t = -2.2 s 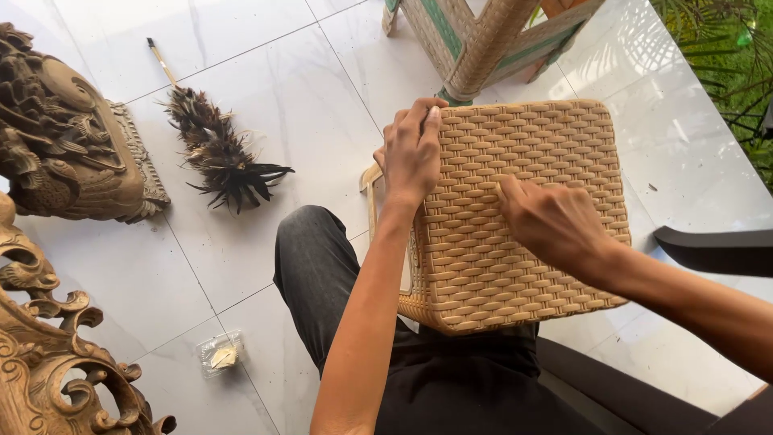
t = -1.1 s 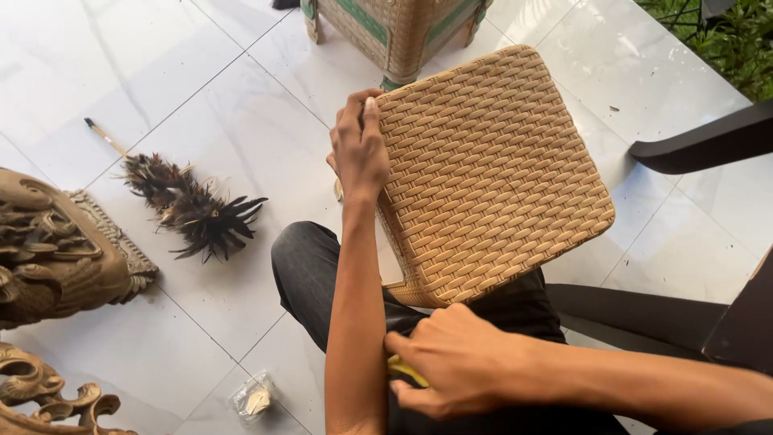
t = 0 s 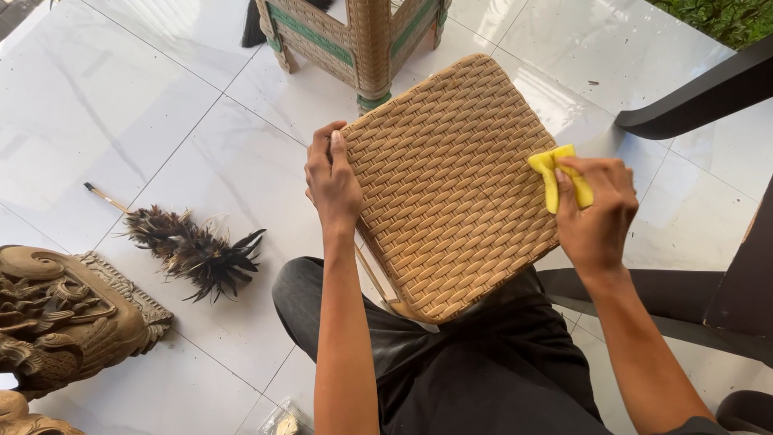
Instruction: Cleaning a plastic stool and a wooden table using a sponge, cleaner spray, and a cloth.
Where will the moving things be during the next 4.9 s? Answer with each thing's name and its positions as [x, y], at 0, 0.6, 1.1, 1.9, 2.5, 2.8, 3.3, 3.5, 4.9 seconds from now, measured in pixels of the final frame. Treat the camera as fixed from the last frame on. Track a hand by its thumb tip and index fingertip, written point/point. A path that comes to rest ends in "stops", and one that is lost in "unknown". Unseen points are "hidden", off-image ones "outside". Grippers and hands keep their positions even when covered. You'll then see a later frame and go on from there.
tan woven-pattern plastic stool: [449, 188] [466, 191] [456, 198] [458, 194] [463, 199] stops
yellow sponge: [559, 176] [448, 215] [566, 178] [479, 87] [506, 99] [511, 114] [500, 123] [486, 127] [441, 89]
right hand: [555, 179]/[566, 165] [478, 241]/[467, 200] [579, 204]/[575, 176] [491, 104]/[481, 81] [517, 116]/[513, 89] [525, 121]/[526, 104] [514, 145]/[509, 120] [500, 147]/[495, 128] [432, 114]/[430, 83]

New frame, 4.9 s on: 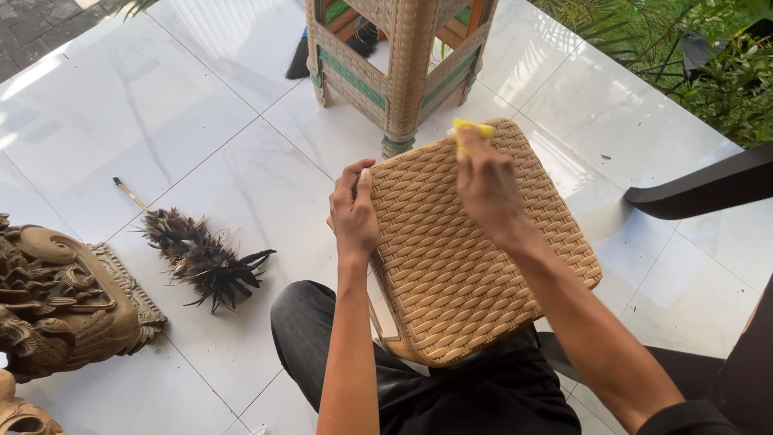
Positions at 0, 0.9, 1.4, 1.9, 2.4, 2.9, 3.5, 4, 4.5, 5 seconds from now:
yellow sponge: [471, 134] [503, 124] [501, 118] [496, 116] [494, 117] [496, 125] [449, 168] [491, 157] [506, 151] [480, 152]
right hand: [460, 155]/[461, 127] [490, 142]/[489, 118] [484, 142]/[485, 124] [482, 144]/[487, 124] [477, 149]/[489, 127] [474, 152]/[485, 133] [455, 198]/[438, 168] [493, 187]/[481, 156] [515, 175]/[500, 148] [491, 165]/[474, 145]

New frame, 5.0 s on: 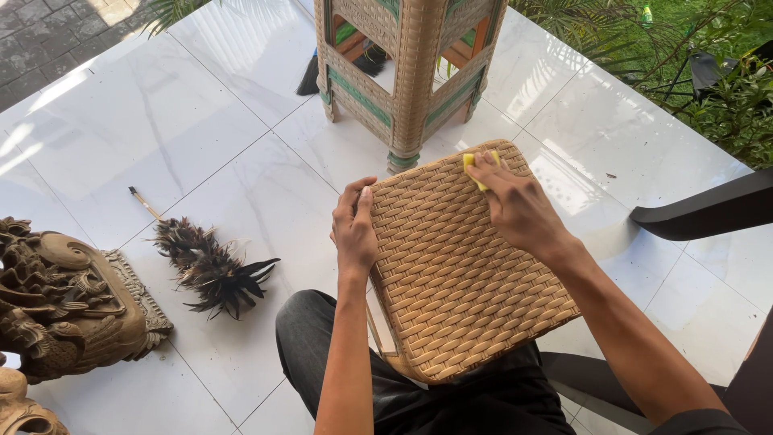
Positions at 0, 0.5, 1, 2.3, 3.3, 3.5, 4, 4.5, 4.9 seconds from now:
yellow sponge: [481, 167] [469, 166] [499, 165] [393, 203] [449, 182] [473, 176] [513, 153] [478, 174] [460, 169]
left hand: [364, 190]/[374, 181] [364, 191]/[374, 182] [366, 192]/[376, 182] [334, 188]/[379, 184] [379, 187]/[379, 182] [373, 186]/[379, 181] [356, 186]/[379, 182] stops
right hand: [491, 180]/[475, 159] [482, 180]/[466, 155] [500, 192]/[481, 169] [408, 233]/[376, 207] [457, 209]/[435, 184] [476, 202]/[454, 179] [520, 175]/[499, 151] [482, 187]/[468, 161] [464, 185]/[444, 162]

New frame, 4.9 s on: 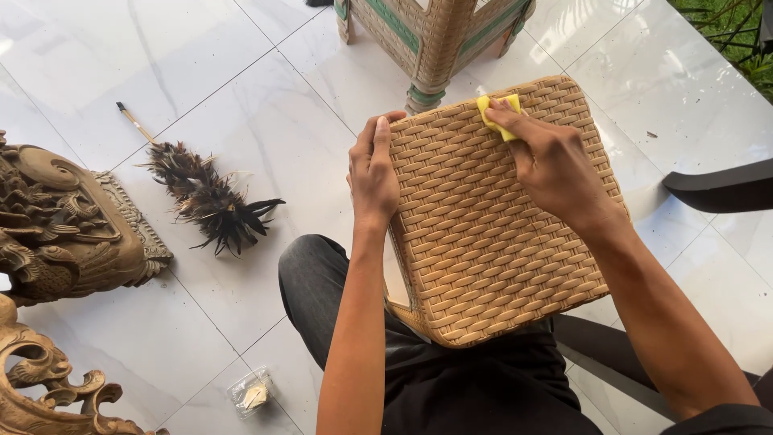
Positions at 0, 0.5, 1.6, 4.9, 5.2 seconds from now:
tan woven-pattern plastic stool: [507, 211] [513, 213] [511, 222] [481, 103] [511, 84]
yellow sponge: [500, 115] [450, 116] [422, 190] hidden [572, 14]
left hand: [378, 122]/[404, 120] [379, 122]/[403, 120] [389, 133]/[409, 127] [424, 139]/[355, 144] [445, 94]/[405, 79]
right hand: [501, 134]/[481, 106] [454, 146]/[431, 121] [445, 218]/[407, 208] unknown

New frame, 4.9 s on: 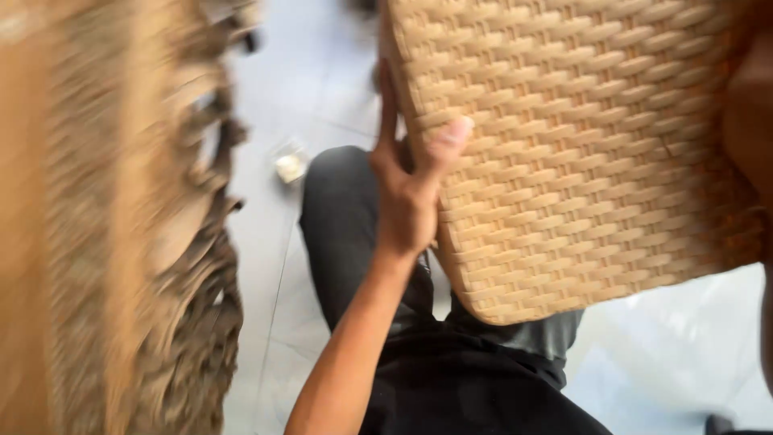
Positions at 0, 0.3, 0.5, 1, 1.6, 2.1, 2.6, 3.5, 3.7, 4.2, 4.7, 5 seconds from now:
tan woven-pattern plastic stool: [580, 139] [645, 138] [680, 95] [653, 142] [730, 162] [764, 147] [768, 140] [762, 153] outside [772, 147] stops
yellow sponge: hidden outside outside [765, 241] [772, 276] outside outside outside outside outside outside outside
left hand: [463, 130]/[394, 64] [552, 86]/[529, 24] [544, 54]/[524, 31] [535, 71]/[518, 54] outside/[760, 38] outside outside/[766, 32] outside outside outside outside outside

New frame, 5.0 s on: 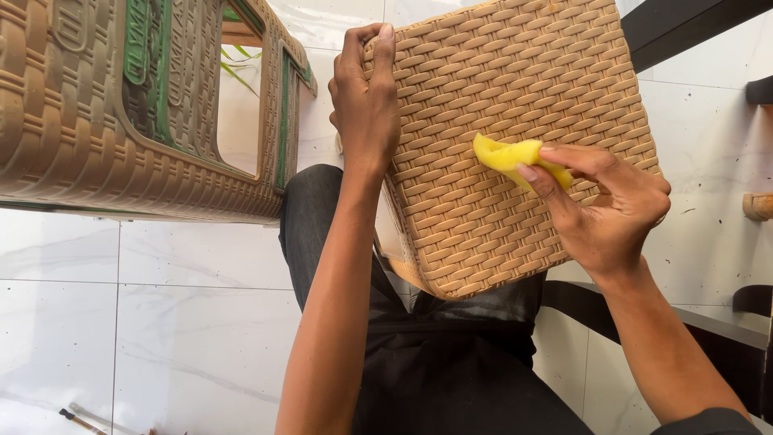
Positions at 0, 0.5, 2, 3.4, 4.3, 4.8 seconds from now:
tan woven-pattern plastic stool: [515, 143] [513, 145] [507, 140] [505, 126] [521, 118] [505, 121]
yellow sponge: [519, 162] [511, 168] [412, 135] [576, 137] [582, 151] [636, 79]
left hand: [385, 37]/[388, 37] [389, 35]/[390, 32] [372, 39]/[388, 30] [367, 38]/[381, 31] [410, 38]/[389, 31] [409, 35]/[389, 29]
right hand: [528, 168]/[548, 155] [528, 175]/[538, 169] [418, 173]/[403, 122] [584, 163]/[576, 134] [573, 161]/[577, 148] [624, 92]/[635, 71]

